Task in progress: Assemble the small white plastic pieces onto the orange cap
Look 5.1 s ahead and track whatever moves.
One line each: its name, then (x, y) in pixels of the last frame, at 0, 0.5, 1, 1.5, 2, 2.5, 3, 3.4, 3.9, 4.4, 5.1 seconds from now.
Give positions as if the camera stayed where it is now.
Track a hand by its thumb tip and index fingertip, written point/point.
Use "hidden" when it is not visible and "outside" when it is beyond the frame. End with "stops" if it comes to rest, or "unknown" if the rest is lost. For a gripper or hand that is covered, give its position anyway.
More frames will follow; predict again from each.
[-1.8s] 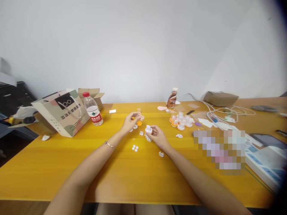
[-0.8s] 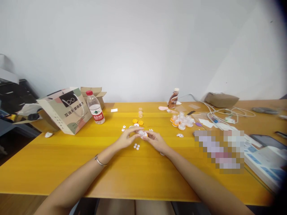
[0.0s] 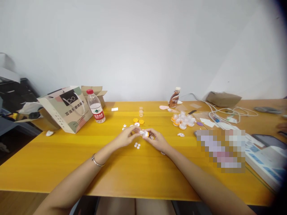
orange cap assembly with white pieces: (146, 134) (145, 135) (157, 124) (172, 122) (173, 121) (173, 121) (173, 121) (172, 122) stops
clear plastic dome: (143, 133) (142, 134) (155, 122) (171, 121) (173, 119) (173, 120) (173, 120) (172, 121) stops
white plastic disc: (132, 126) (132, 126) (132, 126) (132, 126) (132, 126) (132, 127) (144, 145) stops
left hand: (140, 134)/(142, 130) (141, 132)/(141, 134) (139, 131)/(140, 125) (124, 128)/(125, 127) (143, 142)/(143, 143) (134, 129)/(133, 129) (146, 153)/(147, 143) (135, 134)/(135, 135) (136, 135)/(134, 137) (144, 145)/(144, 145) (145, 146)/(144, 145)
right hand: (144, 137)/(143, 132) (144, 138)/(143, 132) (155, 126)/(156, 121) (170, 122)/(173, 120) (170, 121)/(175, 115) (169, 120)/(173, 114) (169, 120)/(173, 115) (163, 122)/(164, 117) (149, 143)/(147, 136) (146, 150)/(145, 144) (146, 150)/(145, 145)

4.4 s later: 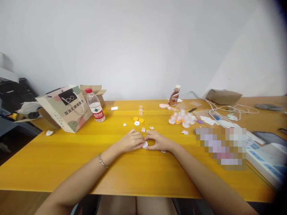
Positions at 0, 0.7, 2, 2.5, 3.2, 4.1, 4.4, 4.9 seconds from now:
white plastic disc: (145, 145) (145, 144) (145, 134) (144, 133) (144, 133) (145, 134) (145, 135) (142, 139)
tiny white gear: (135, 145) (135, 145) (135, 145) (135, 145) (135, 145) (138, 137) (138, 134) hidden
left hand: (144, 144)/(145, 143) (145, 144)/(144, 143) (137, 141)/(139, 139) (137, 142)/(137, 142) (142, 137)/(143, 137) (134, 142)/(134, 144) (138, 134)/(140, 134) (141, 135)/(142, 137)
right hand: (147, 148)/(145, 142) (146, 148)/(146, 144) (145, 137)/(145, 131) (145, 138)/(143, 130) (145, 138)/(143, 131) (146, 135)/(144, 131) (145, 137)/(143, 132) (142, 140)/(144, 134)

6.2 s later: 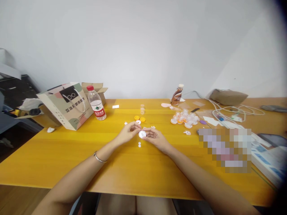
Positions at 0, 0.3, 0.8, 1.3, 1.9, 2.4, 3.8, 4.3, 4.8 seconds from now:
white plastic disc: (142, 134) (146, 131) (148, 128) (145, 130) stops
orange cap: (143, 119) (143, 119) (143, 120) (140, 128) (143, 129) (143, 131) stops
left hand: (142, 129)/(141, 129) (137, 123)/(139, 123) (146, 122)/(145, 120) (137, 126)/(136, 125) (143, 132)/(142, 128) (143, 135)/(143, 129) (142, 135)/(145, 128) stops
right hand: (144, 138)/(142, 131) (146, 134)/(146, 127) (148, 132)/(148, 126) (145, 134)/(146, 128) (146, 134)/(145, 129) (145, 136)/(145, 126) (148, 130)/(145, 130) stops

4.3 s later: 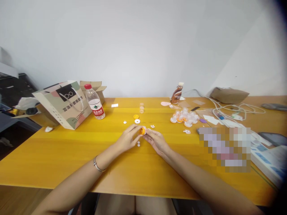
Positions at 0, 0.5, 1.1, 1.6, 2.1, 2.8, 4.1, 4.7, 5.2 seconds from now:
orange cap: (143, 131) (143, 131) (144, 132) (144, 133) (141, 133) (146, 150) stops
white patterned piece: hidden hidden hidden hidden (163, 150) (158, 145) (146, 141) (146, 140) (144, 139)
left hand: (141, 135)/(144, 128) (142, 135)/(144, 128) (141, 136)/(146, 129) (142, 136)/(147, 130) (142, 137)/(145, 131) (138, 132)/(141, 128) (141, 137)/(148, 134) (144, 144)/(146, 142) (145, 143)/(144, 141)
right hand: (147, 130)/(144, 129) (147, 130)/(144, 129) (146, 130)/(144, 130) (147, 129)/(145, 130) (147, 129)/(145, 132) (158, 148)/(160, 144) (148, 133)/(146, 131) (147, 139)/(148, 137) (148, 138)/(146, 136)

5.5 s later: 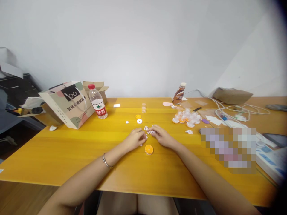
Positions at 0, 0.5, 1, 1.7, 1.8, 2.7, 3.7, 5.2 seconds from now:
white patterned piece: (146, 137) (146, 135) (144, 132) (147, 132) (147, 131) (144, 130) (144, 131) (145, 136)
bunch of white patterned pieces: (151, 133) (150, 131) (149, 130) (147, 131) (147, 131) (152, 129) (146, 131) (145, 136)
left hand: (146, 139)/(145, 139) (146, 137)/(145, 137) (144, 134)/(146, 134) (146, 134)/(149, 129) (146, 134)/(148, 129) (144, 134)/(146, 131) (145, 133)/(147, 131) (146, 137)/(149, 134)
right hand: (151, 133)/(147, 132) (150, 129)/(153, 129) (150, 130)/(150, 129) (149, 131)/(147, 130) (149, 131)/(147, 130) (153, 126)/(153, 124) (147, 133)/(146, 130) (151, 155)/(147, 145)

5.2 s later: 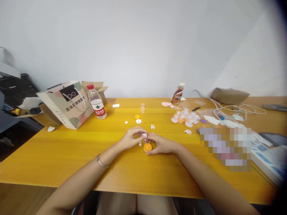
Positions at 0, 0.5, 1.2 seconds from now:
white patterned piece: (144, 136) (148, 142) (147, 141)
bunch of white patterned pieces: (145, 136) (148, 142) (147, 141)
left hand: (146, 137)/(148, 134) (149, 144)/(150, 145) (148, 141)/(148, 141)
right hand: (150, 155)/(147, 144) (148, 150)/(148, 144) (147, 147)/(147, 142)

